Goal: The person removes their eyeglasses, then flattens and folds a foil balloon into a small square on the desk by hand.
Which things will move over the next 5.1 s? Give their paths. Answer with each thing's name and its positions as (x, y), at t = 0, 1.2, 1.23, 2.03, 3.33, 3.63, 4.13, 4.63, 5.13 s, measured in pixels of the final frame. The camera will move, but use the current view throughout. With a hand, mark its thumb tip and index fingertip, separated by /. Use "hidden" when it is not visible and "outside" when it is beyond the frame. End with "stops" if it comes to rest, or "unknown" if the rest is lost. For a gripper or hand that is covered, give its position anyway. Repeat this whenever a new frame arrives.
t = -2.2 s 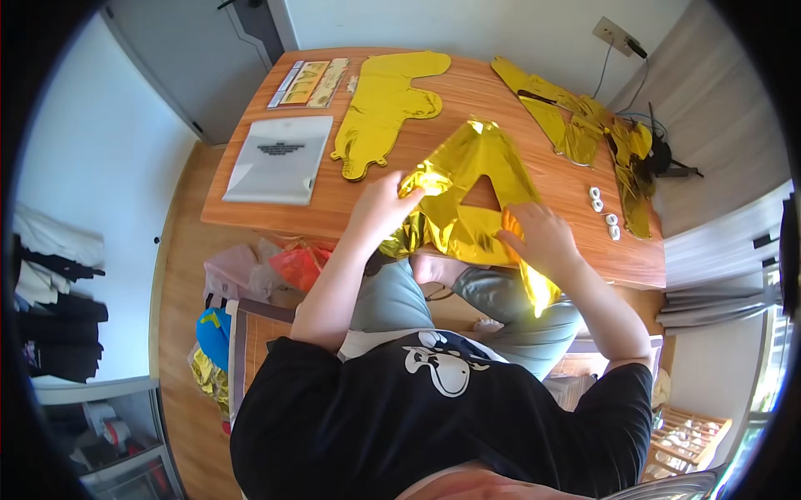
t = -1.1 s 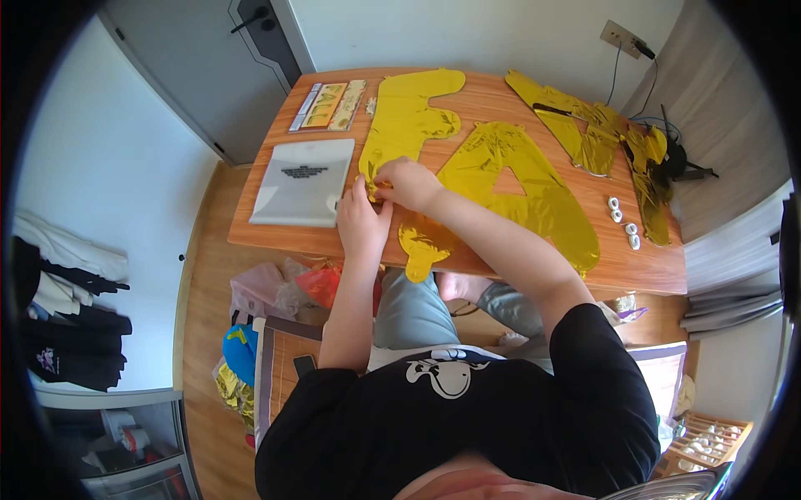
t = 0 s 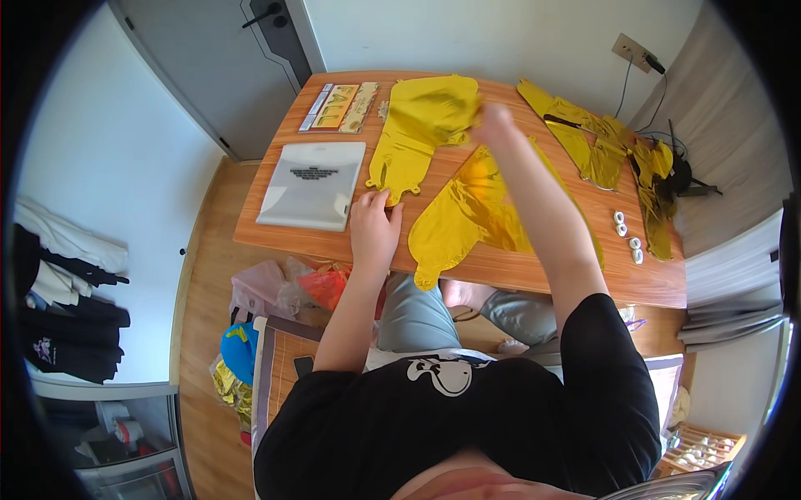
gold foil letter F balloon: (419, 131) (523, 210) (522, 210) (518, 203) (529, 188) stops
left hand: (399, 206)/(387, 192) (427, 236)/(431, 217) (426, 236)/(431, 217) (420, 228)/(424, 214) (641, 235)/(638, 225) (643, 240)/(642, 226) (647, 231)/(640, 224) (656, 224)/(652, 211) (647, 226)/(644, 217)
right hand: (485, 97)/(466, 93) (533, 283)/(532, 266) (531, 281)/(531, 264) (515, 260)/(517, 243) (651, 228)/(651, 228) (661, 230)/(658, 229) (662, 238)/(668, 223) (662, 233)/(663, 229) (659, 235)/(661, 227)

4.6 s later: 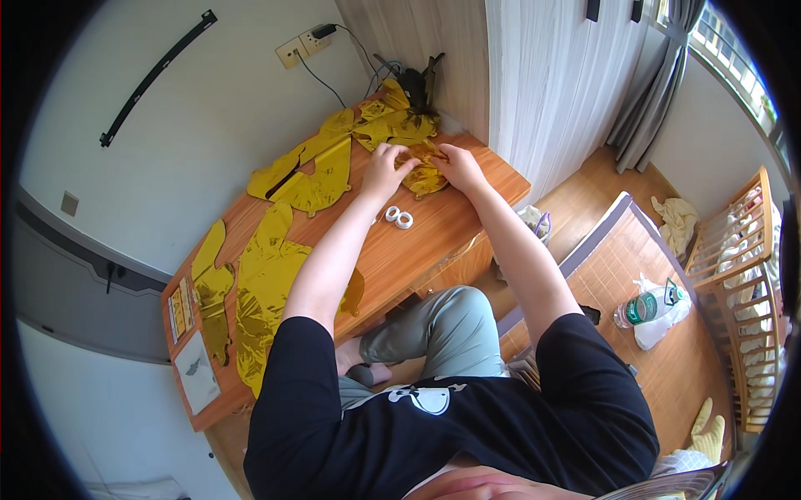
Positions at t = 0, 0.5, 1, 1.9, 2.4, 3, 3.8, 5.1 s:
gold foil letter F balloon: (407, 137) (408, 137) (406, 136) (399, 111) (391, 7) (431, 132) (246, 173) (292, 279)
left hand: (418, 160)/(408, 153) (420, 167)/(415, 161) (421, 181)/(411, 157) (426, 178)/(403, 151) (403, 136)/(381, 120) (428, 263)/(436, 243) (228, 195)/(227, 186) (246, 248)/(251, 238)
right hand: (433, 158)/(435, 151) (428, 166)/(428, 154) (430, 155)/(433, 148) (425, 94)/(419, 91) outside outside (172, 84)/(181, 67) (326, 345)/(315, 337)

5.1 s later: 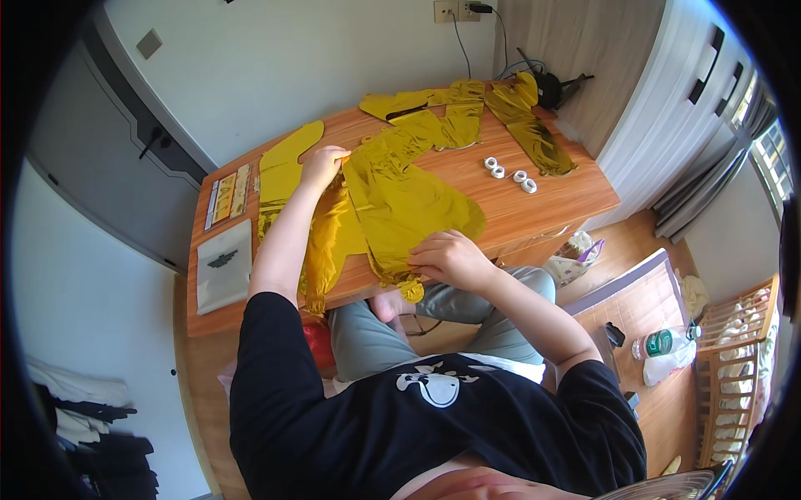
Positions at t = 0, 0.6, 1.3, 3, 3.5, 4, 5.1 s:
gold foil letter F balloon: (394, 200) (402, 210) (390, 217) stops
brown-framed eyeglasses: hidden hidden (391, 353) (319, 303) (312, 302) (308, 299) (324, 283)
left hand: (340, 158)/(349, 150) (303, 437)/(286, 387) (368, 396)/(317, 360) (319, 358)/(260, 322) (316, 355)/(259, 317) (292, 365)/(260, 329) (336, 322)/(366, 301)
right hand: (422, 272)/(414, 261) (441, 277)/(432, 271) (642, 271)/(581, 276) (707, 376)/(699, 213) (711, 322)/(658, 180) (722, 310)/(675, 180) (482, 364)/(473, 348)

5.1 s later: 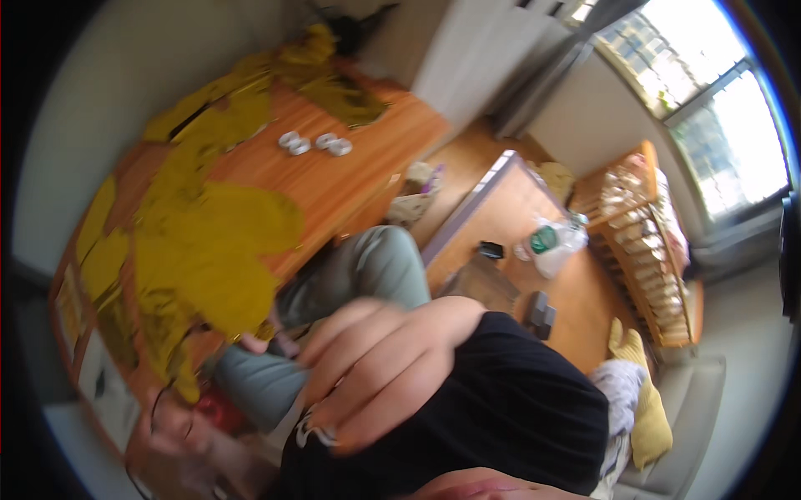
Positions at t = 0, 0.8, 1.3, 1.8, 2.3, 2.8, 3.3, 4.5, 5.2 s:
gold foil letter F balloon: (206, 244) (206, 244) (206, 244) (206, 244) (206, 244) (209, 236) (205, 237) (166, 260) (166, 260)
brown-framed eyeglasses: (169, 394) outside hidden hidden hidden hidden hidden hidden hidden
left hand: (208, 419)/(214, 399) outside unknown
right hand: (370, 439)/(349, 428) (483, 431)/(449, 411) (635, 453)/(681, 421) (581, 496)/outside (551, 365)/(527, 402) (236, 242)/(221, 221) (217, 235)/(202, 211) unknown

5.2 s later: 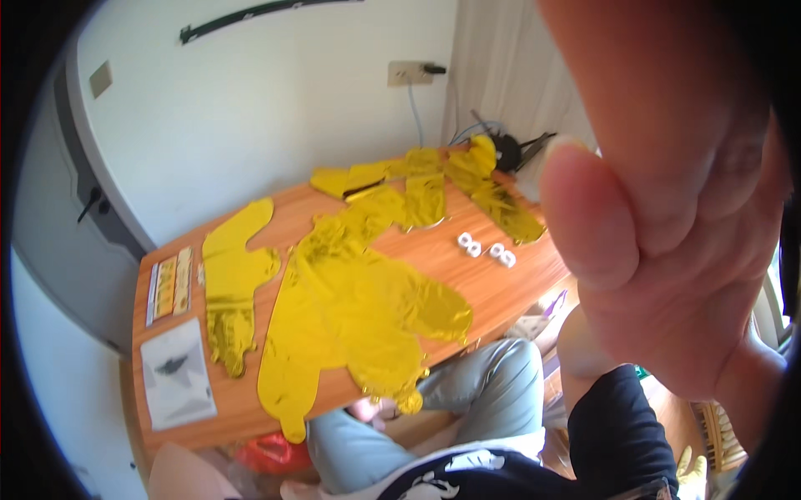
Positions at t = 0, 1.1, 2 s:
right hand: (701, 361)/(672, 177) (731, 448)/outside unknown

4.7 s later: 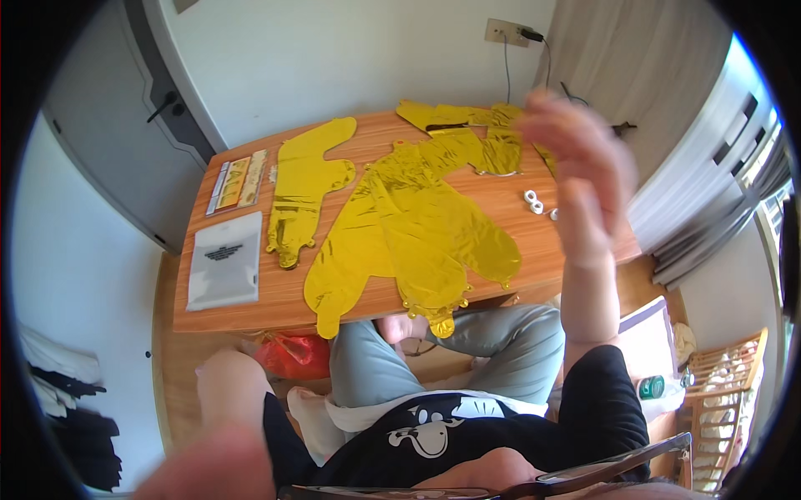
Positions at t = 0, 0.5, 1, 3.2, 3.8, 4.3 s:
right hand: (547, 186)/(540, 114) (464, 224)/(460, 216) (463, 228)/(459, 218) unknown

